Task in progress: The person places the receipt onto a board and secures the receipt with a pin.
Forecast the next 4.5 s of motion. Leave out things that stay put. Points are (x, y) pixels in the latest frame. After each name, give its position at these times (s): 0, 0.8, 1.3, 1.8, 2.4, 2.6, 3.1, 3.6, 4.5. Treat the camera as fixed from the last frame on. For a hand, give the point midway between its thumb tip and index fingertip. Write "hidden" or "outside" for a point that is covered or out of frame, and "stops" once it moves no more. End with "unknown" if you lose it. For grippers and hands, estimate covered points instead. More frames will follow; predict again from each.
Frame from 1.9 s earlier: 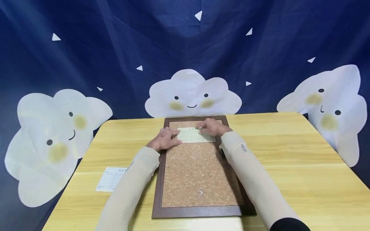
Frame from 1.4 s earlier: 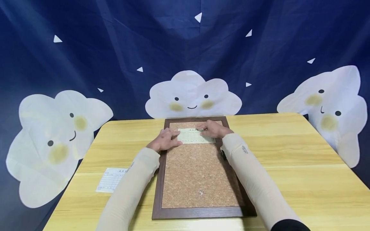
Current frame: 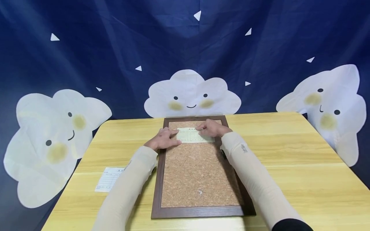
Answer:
left hand: (179, 136) (177, 135) (177, 133) (174, 136) (165, 143) (162, 145) (154, 149) (151, 154) (138, 163)
right hand: (197, 131) (203, 129) (207, 129) (207, 132) (210, 140) (213, 142) (220, 147) (229, 155) (235, 164)

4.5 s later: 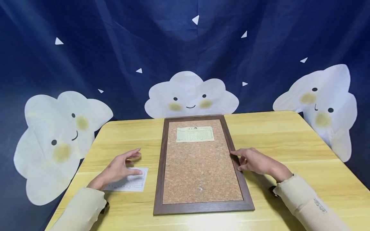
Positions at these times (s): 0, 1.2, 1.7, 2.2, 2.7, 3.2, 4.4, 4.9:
white paper receipt: (125, 181) (125, 181) (125, 181) (128, 179) (126, 180) (127, 182) (136, 170) (148, 159)
left hand: (139, 161) (111, 173) (107, 172) (108, 174) (108, 177) (105, 175) (106, 163) (117, 160)

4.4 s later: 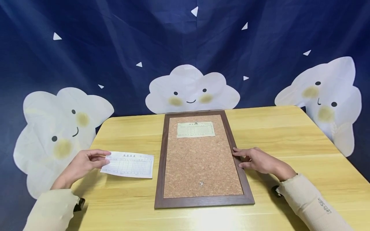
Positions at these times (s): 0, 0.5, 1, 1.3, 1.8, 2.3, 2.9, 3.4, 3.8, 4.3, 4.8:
white paper receipt: (128, 165) (139, 161) (148, 160) (152, 161) (158, 161) (170, 156) (181, 153) (188, 152) (193, 149) (196, 149) (197, 149)
left hand: (107, 159) (118, 156) (127, 154) (132, 155) (138, 155) (149, 151) (161, 149) (169, 147) (175, 145) (178, 145) (179, 145)

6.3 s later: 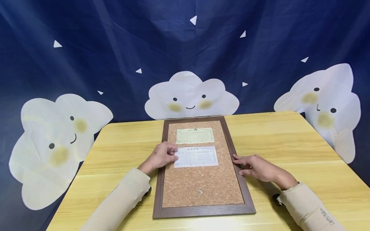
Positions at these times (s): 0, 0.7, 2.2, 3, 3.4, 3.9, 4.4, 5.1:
left hand: (177, 155) (180, 159) (175, 162) stops
right hand: (235, 168) (235, 168) (235, 168) (235, 169) (235, 168) (235, 168) (240, 167) (257, 163)

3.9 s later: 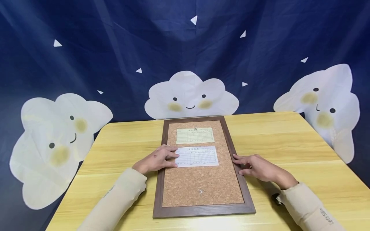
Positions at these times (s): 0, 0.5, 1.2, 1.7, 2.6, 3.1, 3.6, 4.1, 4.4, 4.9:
small metal pushpin: hidden hidden (257, 167) (257, 167) (257, 166) (254, 162) (249, 159) (246, 157) (243, 156) (238, 154)
right hand: (235, 168) (240, 166) (257, 163) (258, 172) (258, 169) (254, 166) (250, 162) (247, 159) (244, 156) (240, 156)

